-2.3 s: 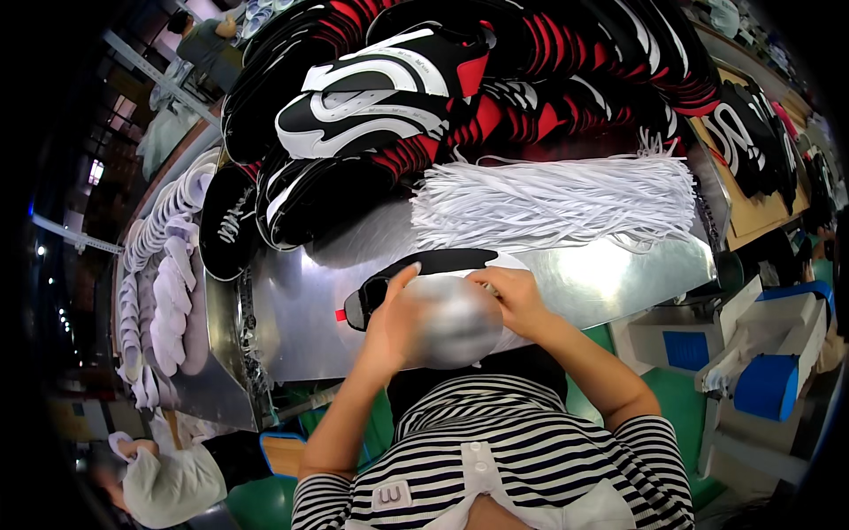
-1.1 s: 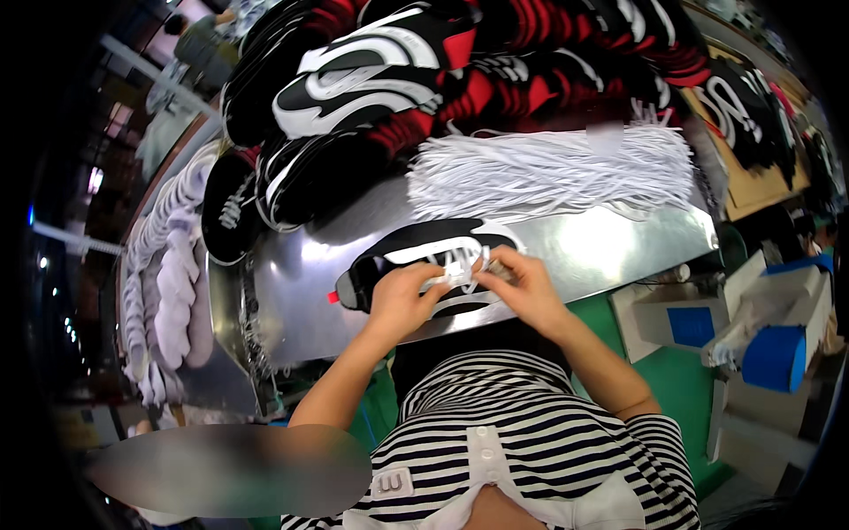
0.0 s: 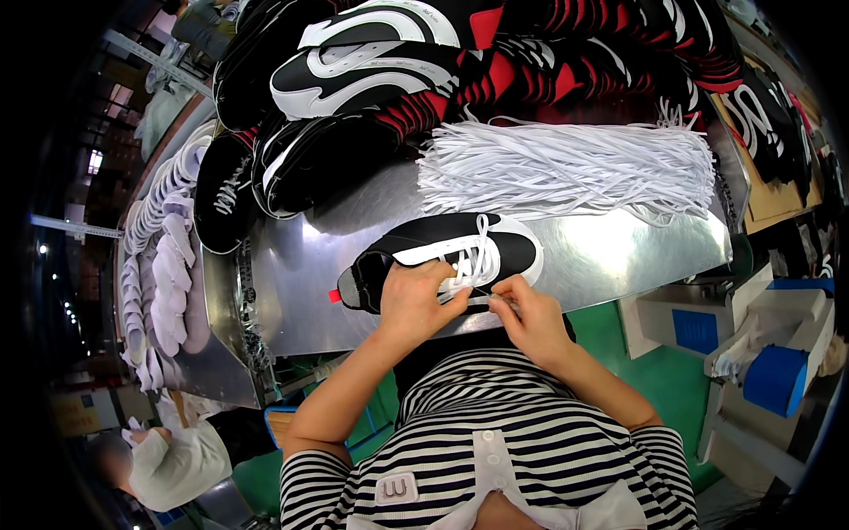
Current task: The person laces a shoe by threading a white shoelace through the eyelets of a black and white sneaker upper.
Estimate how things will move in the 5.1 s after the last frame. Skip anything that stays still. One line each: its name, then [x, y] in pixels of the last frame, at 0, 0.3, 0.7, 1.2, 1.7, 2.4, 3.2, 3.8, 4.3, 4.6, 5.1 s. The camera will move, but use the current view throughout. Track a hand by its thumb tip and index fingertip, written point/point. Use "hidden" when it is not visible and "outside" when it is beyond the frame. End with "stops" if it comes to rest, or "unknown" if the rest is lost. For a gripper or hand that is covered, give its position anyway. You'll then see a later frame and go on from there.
black and white sneaker upper: [444, 261] [443, 263] [432, 270] [430, 270] [445, 273] [433, 274] [432, 270] [429, 274] stops
white shoelace: [474, 262] [472, 261] [458, 275] [454, 286] [492, 280] [465, 287] [461, 284] [457, 282] [450, 285] [447, 280] [437, 277]
small metal lacing tool: hidden hidden hidden hidden [748, 95] hidden hidden [481, 263] [467, 276] [468, 268] [464, 305]
left hand: [466, 292]/[451, 280] [468, 303]/[455, 291] [450, 307]/[442, 303] [449, 310]/[448, 301] [458, 315]/[457, 303] [454, 279]/[425, 251] [432, 282]/[429, 260] [431, 279]/[409, 243] [435, 291]/[416, 251] [431, 267]/[387, 228] [439, 282]/[419, 242]
right hand: [491, 302]/[499, 293] [483, 298]/[491, 293] [538, 290]/[540, 275] [468, 294]/[468, 280] [674, 81]/[672, 73] [456, 266]/[458, 257] [446, 281]/[445, 256] [472, 268]/[470, 256] [461, 275]/[453, 259] [455, 269]/[452, 254] [455, 281]/[445, 274]

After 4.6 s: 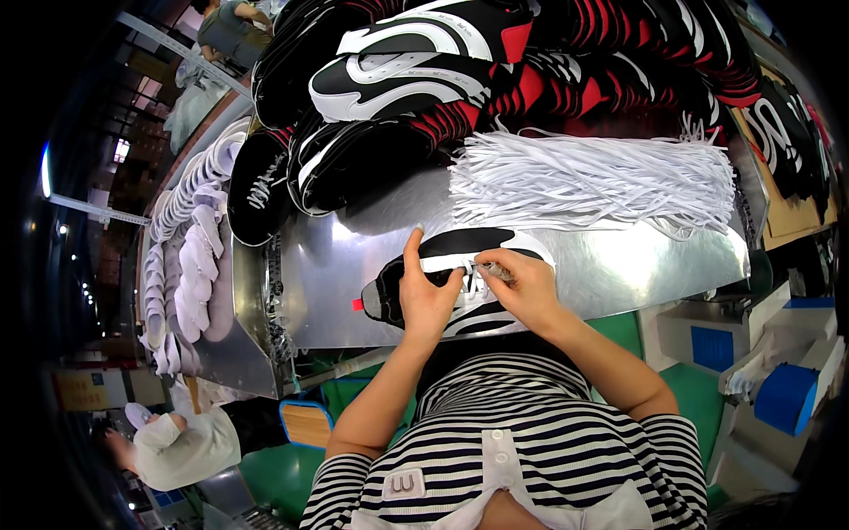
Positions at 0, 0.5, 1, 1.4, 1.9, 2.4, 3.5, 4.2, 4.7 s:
black and white sneaker upper: [458, 278] [462, 279] [470, 265] [469, 265] [465, 267] [464, 267] [471, 274] [471, 291] [461, 281]
white shoelace: [474, 282] [465, 279] [480, 268] [487, 268] [484, 272] [485, 267] [486, 270] [493, 293] [487, 280]
small metal lacing tool: [495, 272] [489, 306] [481, 347] hidden hidden hidden hidden hidden hidden
left hand: [459, 269]/[419, 230] [466, 284]/[449, 244] [455, 240]/[447, 229] [457, 248]/[450, 233] [458, 267]/[452, 245] [471, 292]/[459, 278] [473, 316]/[476, 296] [454, 347]/[425, 344] [439, 348]/[432, 327]
right hand: [482, 272]/[480, 258] [482, 284]/[472, 276] [462, 351]/[457, 344] [492, 316]/[488, 306] [482, 282]/[484, 282] [491, 293]/[494, 284] [476, 305]/[490, 295] [511, 244]/[518, 237] [532, 249]/[521, 241]

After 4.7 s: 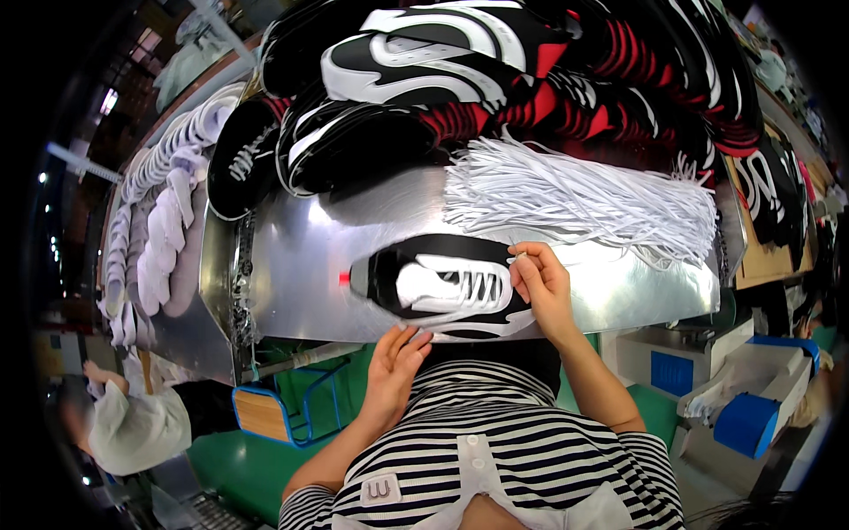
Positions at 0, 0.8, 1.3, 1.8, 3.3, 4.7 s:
black and white sneaker upper: [444, 285] [429, 298] [413, 296] [423, 293] [438, 294] [439, 296]
white shoelace: [471, 286] [447, 312] [416, 317] [420, 326] [441, 317] [445, 316]
left hand: [414, 351]/[407, 328] [397, 314]/[404, 289] [391, 310]/[406, 283] [430, 297]/[443, 274] [439, 300]/[451, 274] [444, 297]/[457, 274]
right hand: [520, 261]/[509, 252] [470, 300]/[473, 289] [426, 344]/[422, 330] [432, 334]/[427, 325] [449, 349]/[455, 341] [473, 329]/[466, 323]

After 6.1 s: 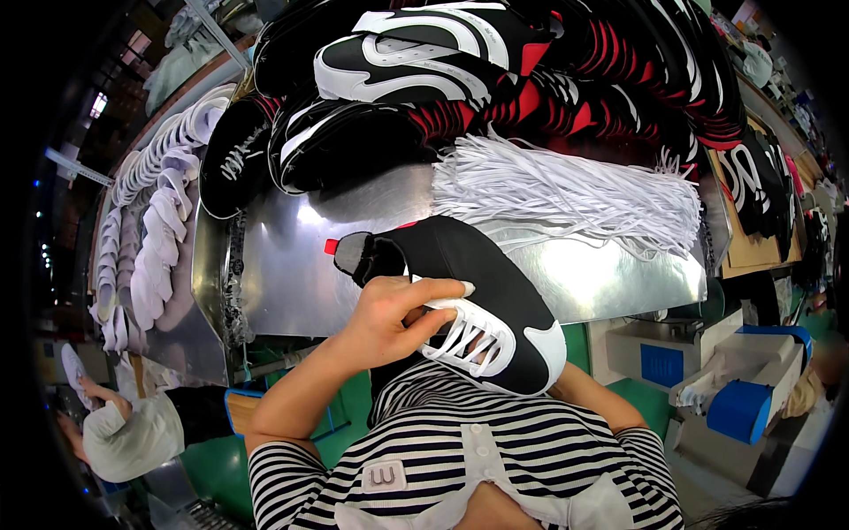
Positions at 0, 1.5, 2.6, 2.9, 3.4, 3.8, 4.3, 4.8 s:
black and white sneaker upper: [464, 307] [482, 320] [485, 320] [486, 318] [482, 312] [477, 299] [496, 263] [472, 263]
white shoelace: [468, 342] [480, 344] [488, 341] [493, 337] [489, 337] [484, 325] [504, 289] [480, 284]
left hand: [445, 310]/[462, 288] [463, 312]/[477, 292] [475, 314]/[492, 292] [479, 313]/[494, 293] [467, 306]/[490, 279] [454, 273]/[473, 236] [427, 261]/[410, 219] [462, 256]/[462, 229]
right hand: [489, 330]/[476, 315] [490, 327]/[475, 312] [493, 318]/[474, 307] [495, 315]/[474, 305] [542, 296]/[521, 283] [530, 299]/[524, 276] [550, 273]/[526, 250] [526, 247]/[526, 244]

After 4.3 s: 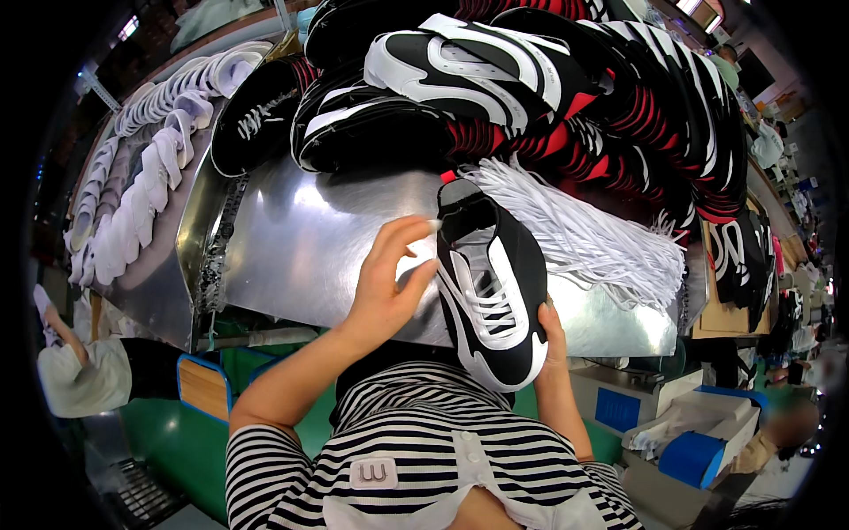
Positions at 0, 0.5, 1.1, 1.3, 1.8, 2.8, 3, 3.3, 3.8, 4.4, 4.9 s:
black and white sneaker upper: [491, 285] [471, 280] [473, 287] [473, 288] [472, 288] [472, 278] [459, 296] [468, 300] [498, 313] [493, 308] [498, 296]
white shoelace: [494, 311] [474, 302] [480, 302] [475, 301] [481, 301] [479, 297] [469, 307] [482, 324] [498, 351] [486, 339] [488, 324]
small metal lacing tool: hidden hidden [495, 290] [487, 283] [508, 297] [547, 315] [556, 320] [494, 340] [541, 348] [578, 343] [566, 318]
left hand: [433, 270]/[426, 225] [466, 272]/[470, 246] [468, 267]/[475, 249] [467, 267]/[474, 249] [470, 262]/[476, 243] [439, 313]/[450, 288] [434, 320]/[443, 286] [439, 329]/[447, 290] [450, 347]/[467, 306] [443, 340]/[462, 302] [434, 332]/[453, 298]
right hand: [542, 304]/[520, 278] [521, 275]/[520, 272] [482, 288]/[489, 285] [480, 289]/[487, 285] [488, 300]/[491, 298] [531, 290]/[520, 274] [527, 312]/[529, 305] [485, 342]/[479, 325] [503, 373]/[517, 350] [548, 332]/[550, 316] [544, 307]/[544, 294]

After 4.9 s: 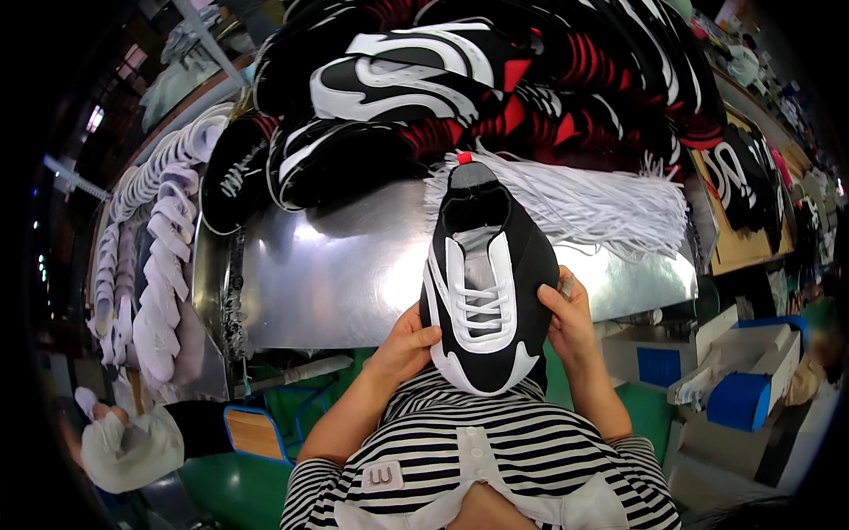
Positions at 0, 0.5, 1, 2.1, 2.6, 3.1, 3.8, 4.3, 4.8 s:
black and white sneaker upper: [486, 281] [235, 208] [246, 185] [238, 190] stops
white shoelace: [482, 310] [322, 238] [243, 201] [234, 202] stops
black and white sneaker upper: [418, 74] [418, 74] [418, 74] [375, 269] [369, 260] [357, 312] [391, 288] [393, 293] [389, 296]
white shoelace: hidden hidden [505, 270] [500, 358] [432, 318] [415, 306] [413, 316] [425, 311] [426, 315]
small metal lacing tool: [565, 286] hidden hidden hidden [442, 293] [432, 282] [455, 291] [454, 295] hidden
left hand: [436, 329]/[451, 294] [258, 268]/[251, 243] [282, 218]/[271, 197] [375, 287]/[368, 277] [351, 291]/[344, 259] [362, 275]/[374, 314] [411, 285]/[428, 285] [416, 293]/[421, 281] [421, 303]/[422, 287]
right hand: [539, 281]/[538, 268] [475, 282]/[470, 284] [500, 298]/[498, 286] [577, 320]/[571, 318] [417, 301]/[413, 292] [408, 288]/[409, 290] [430, 292]/[430, 302] [439, 302]/[439, 289] [439, 298]/[441, 282]

